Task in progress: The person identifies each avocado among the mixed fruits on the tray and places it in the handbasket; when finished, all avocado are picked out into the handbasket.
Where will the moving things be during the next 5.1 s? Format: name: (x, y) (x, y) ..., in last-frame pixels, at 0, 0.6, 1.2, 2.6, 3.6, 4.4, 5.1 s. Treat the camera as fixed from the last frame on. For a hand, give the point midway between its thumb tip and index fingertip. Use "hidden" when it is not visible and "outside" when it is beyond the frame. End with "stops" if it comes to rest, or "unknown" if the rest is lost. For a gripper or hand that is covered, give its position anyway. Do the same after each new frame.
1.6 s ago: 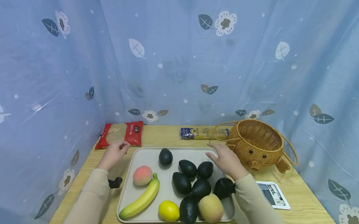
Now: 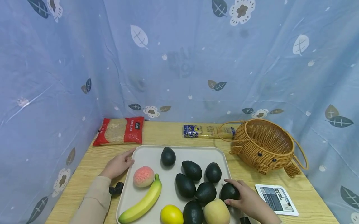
dark green avocado: (229, 194) (235, 176) (257, 138) hidden hidden hidden hidden
dark green avocado: (213, 173) (213, 173) (213, 173) (213, 173) (215, 173) (216, 170) (244, 134)
right hand: (225, 192) (232, 173) (256, 134) (258, 131) (210, 166) (210, 166) (240, 130)

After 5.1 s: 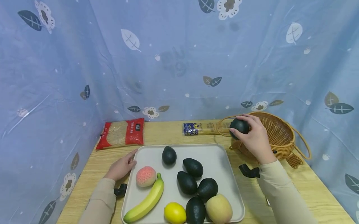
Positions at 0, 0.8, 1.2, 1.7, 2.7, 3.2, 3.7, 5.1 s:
dark green avocado: (239, 128) (265, 128) (265, 132) (265, 133) (262, 134) stops
dark green avocado: (195, 211) (195, 211) (195, 211) (195, 211) (195, 211) (195, 211) (194, 211) (196, 184)
right hand: (236, 125) (263, 125) (263, 129) (263, 131) (216, 146) (192, 201) (188, 221) (188, 187)

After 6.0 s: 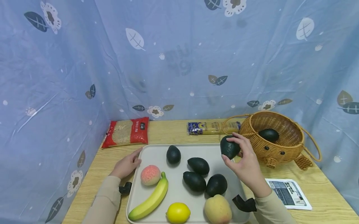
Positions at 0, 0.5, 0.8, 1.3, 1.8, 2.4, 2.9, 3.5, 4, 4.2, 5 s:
dark green avocado: (229, 147) (254, 129) (266, 125) (270, 130) hidden hidden hidden hidden hidden hidden hidden
dark green avocado: (217, 185) (217, 185) (217, 185) (217, 185) (217, 185) (217, 185) (217, 185) (216, 186) (219, 177) (222, 171) (245, 139)
right hand: (227, 149) (251, 129) (263, 124) (269, 127) (261, 128) (219, 161) (212, 179) (209, 185) (214, 175) (217, 168) (242, 137)

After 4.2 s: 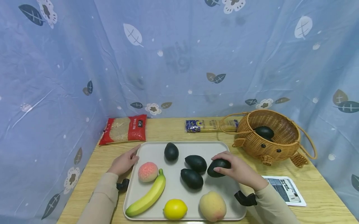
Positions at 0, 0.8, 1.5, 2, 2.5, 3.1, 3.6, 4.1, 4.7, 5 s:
dark green avocado: (219, 168) (242, 137) (263, 127) (270, 127) (270, 132) (270, 140) stops
right hand: (214, 166) (239, 135) (263, 125) (272, 123) (272, 123) (220, 145) (192, 179) (191, 187) stops

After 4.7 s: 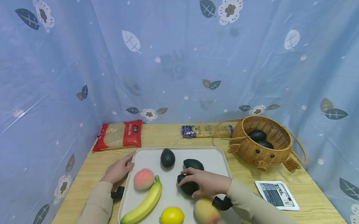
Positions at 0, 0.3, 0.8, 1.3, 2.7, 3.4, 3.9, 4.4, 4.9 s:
dark green avocado: (188, 185) (188, 184) (188, 182) (195, 170) (256, 129) (267, 133) (269, 139) (272, 145) (272, 145)
right hand: (187, 194) (187, 192) (187, 190) (193, 176) (252, 124) (270, 129) (264, 125) (224, 132) (194, 158)

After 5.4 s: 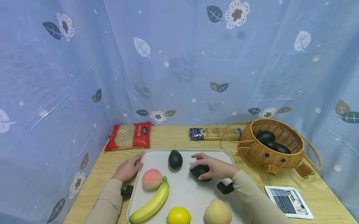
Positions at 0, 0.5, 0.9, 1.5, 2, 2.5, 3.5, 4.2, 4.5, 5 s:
dark green avocado: (200, 172) (200, 172) (203, 167) (214, 156) (237, 135) (267, 127) (267, 137) hidden hidden hidden
right hand: (196, 175) (196, 178) (199, 173) (209, 157) (232, 134) (266, 123) (265, 133) (205, 139) (189, 143) (171, 154)

